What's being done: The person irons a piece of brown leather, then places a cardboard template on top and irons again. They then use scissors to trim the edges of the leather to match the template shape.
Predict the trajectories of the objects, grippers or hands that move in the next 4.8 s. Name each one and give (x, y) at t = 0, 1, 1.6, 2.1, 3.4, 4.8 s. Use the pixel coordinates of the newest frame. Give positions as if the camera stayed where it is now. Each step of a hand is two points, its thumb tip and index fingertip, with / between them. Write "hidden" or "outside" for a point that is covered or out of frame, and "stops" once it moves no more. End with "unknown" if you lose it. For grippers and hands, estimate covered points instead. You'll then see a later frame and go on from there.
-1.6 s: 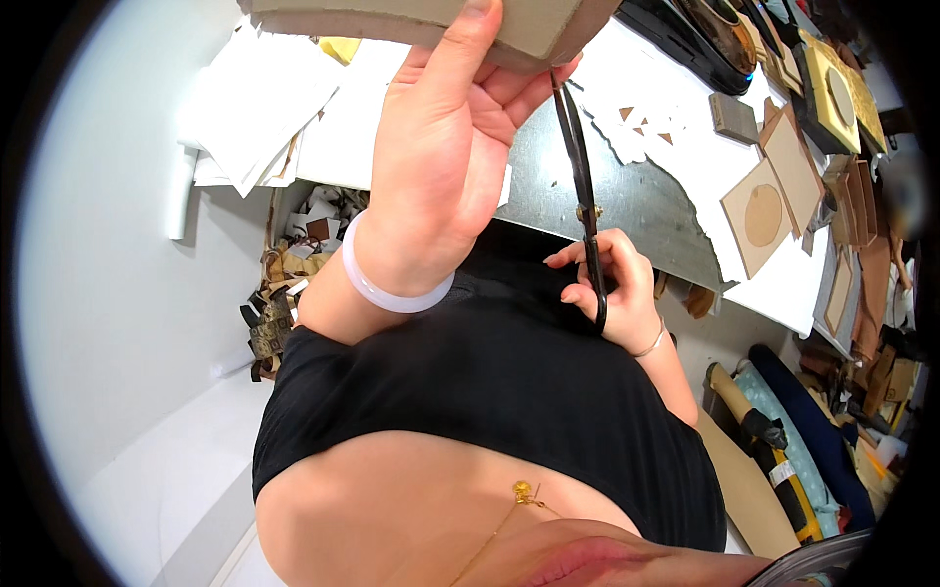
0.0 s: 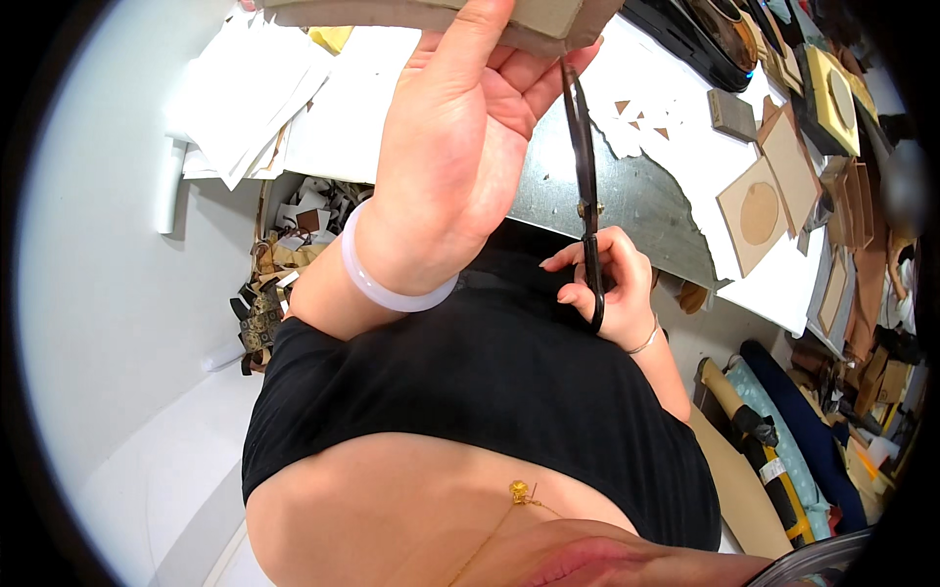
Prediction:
brown leather piece with cardboard template: (433, 9) (452, 18) (451, 18) (450, 17) (540, 37) outside
black scissors: (589, 208) (587, 203) (597, 207) (596, 204) (615, 219) (626, 196)
left hand: outside (509, 7)/outside (499, 4)/outside (499, 1)/outside outside outside
right hand: (548, 296)/(585, 259) (547, 277)/(582, 259) (555, 294)/(591, 261) (555, 279)/(589, 260) (595, 313)/(621, 277) (573, 272)/(617, 249)

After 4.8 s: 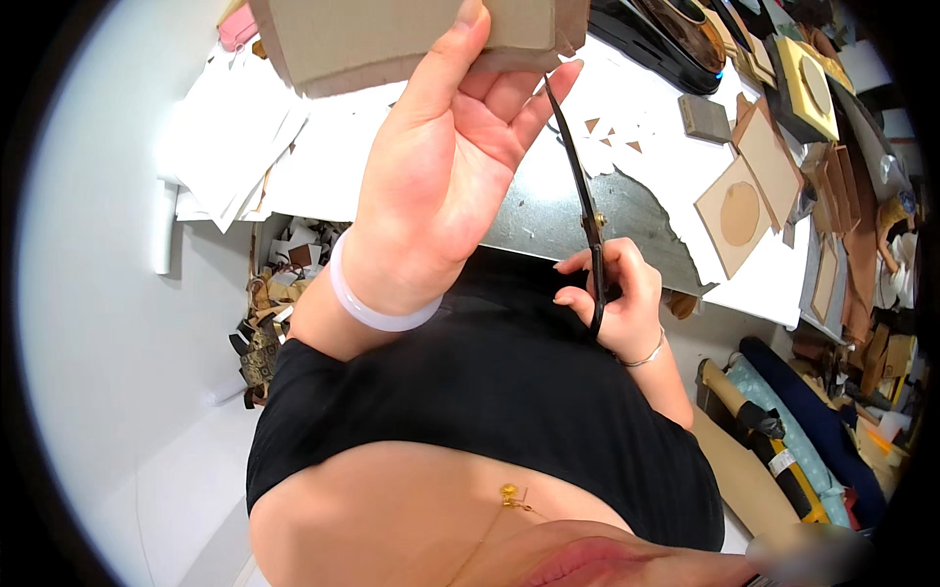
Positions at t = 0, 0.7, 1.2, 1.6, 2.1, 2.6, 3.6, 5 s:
brown leather piece with cardboard template: (411, 22) (404, 24) (403, 21) (367, 15) (281, 29) (284, 78) (250, 123) (509, 54)
black scissors: (592, 222) (589, 214) (590, 215) (597, 220) (659, 209) (730, 209) stops
left hand: (438, 16)/outside (448, 32)/(499, 3) (449, 31)/outside (432, 24)/(468, 4) (327, 90)/(338, 75) (310, 140)/(321, 127) (290, 183)/(298, 172) (331, 92)/(350, 64)
right hand: (552, 295)/(594, 268) (550, 280)/(585, 265) (552, 277)/(585, 265) (551, 283)/(592, 270) (647, 267)/(689, 245) (724, 258)/(744, 237) (529, 128)/(543, 79) unknown

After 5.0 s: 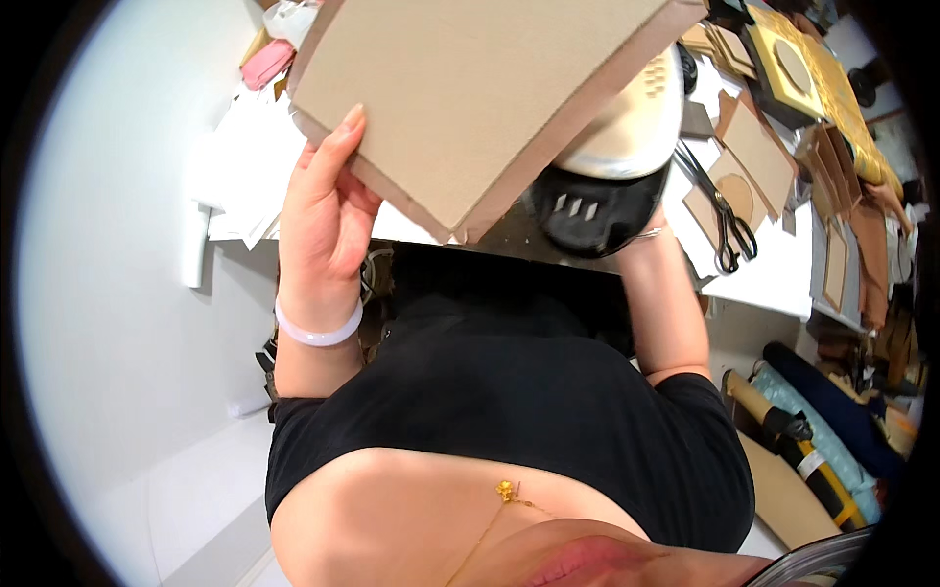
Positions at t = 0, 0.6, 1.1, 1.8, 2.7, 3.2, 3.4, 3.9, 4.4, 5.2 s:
brown leather piece with cardboard template: (477, 81) (529, 113) (543, 107) (535, 111) (534, 113) (512, 121) (501, 123) (484, 136) (380, 175) (325, 174)
cordless iron: hidden hidden hidden hidden hidden hidden hidden hidden (720, 111) (637, 38)
left hand: (341, 120)/(356, 99) (431, 99)/(433, 88) (451, 85)/(448, 76) (449, 91)/(445, 82) (445, 95)/(443, 83) (397, 140)/(402, 124) (385, 152)/(391, 136) (367, 172)/(374, 155) (297, 222)/(304, 205) (261, 231)/(267, 215)

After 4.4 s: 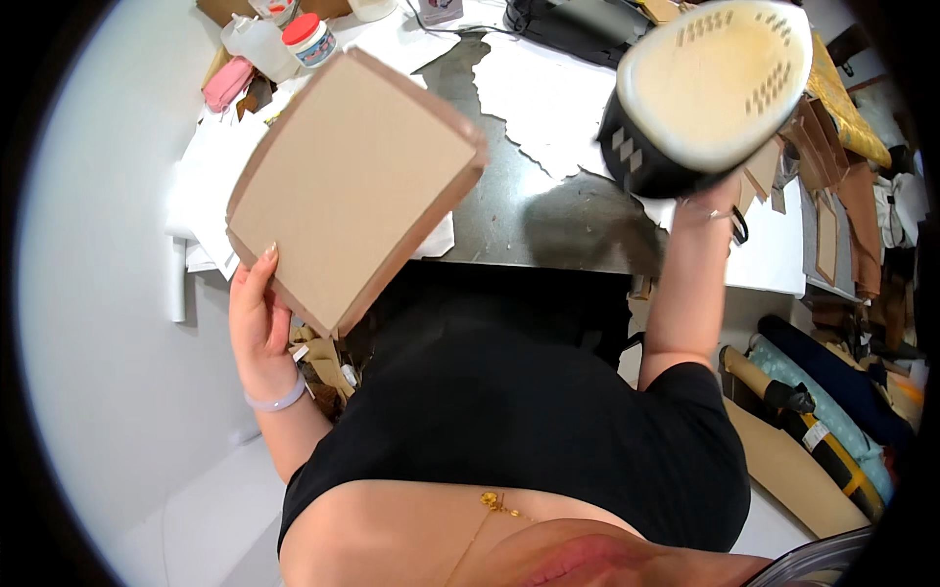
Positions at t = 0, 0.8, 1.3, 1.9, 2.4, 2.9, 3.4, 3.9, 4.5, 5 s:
brown leather piece with cardboard template: (350, 188) (295, 190) (247, 192) (243, 203) (242, 218) (235, 225) (230, 232) (237, 238) (227, 232) (235, 221)
cordless iron: (705, 91) (611, 21) stops
triangular leather scrap: hidden (398, 177) (398, 177) (398, 177) (398, 177) (398, 177) (398, 177) (401, 167) (370, 215) (370, 215)
triangular leather scrap: hidden (449, 163) (449, 163) (449, 163) (453, 160) (450, 163) (363, 166) (335, 222) stops
small triangular leather scrap: hidden (471, 162) (471, 162) (471, 162) hidden hidden hidden hidden (480, 160) (384, 170)
left hand: (269, 248)/(275, 228) (236, 258)/(241, 240) (217, 272)/(227, 254) (215, 279)/(225, 262) (215, 292)/(224, 275) (214, 299)/(223, 280) (212, 300)/(221, 281) (216, 301)/(225, 283) (215, 302)/(225, 285) (219, 287)/(230, 267)
right hand: (782, 93)/(750, 54) outside outside (505, 132)/(480, 105) (480, 156)/(478, 150) (483, 155)/(478, 148) (403, 163)/(401, 152) (405, 165)/(401, 156) (490, 154)/(492, 146) (397, 176)/(395, 169)

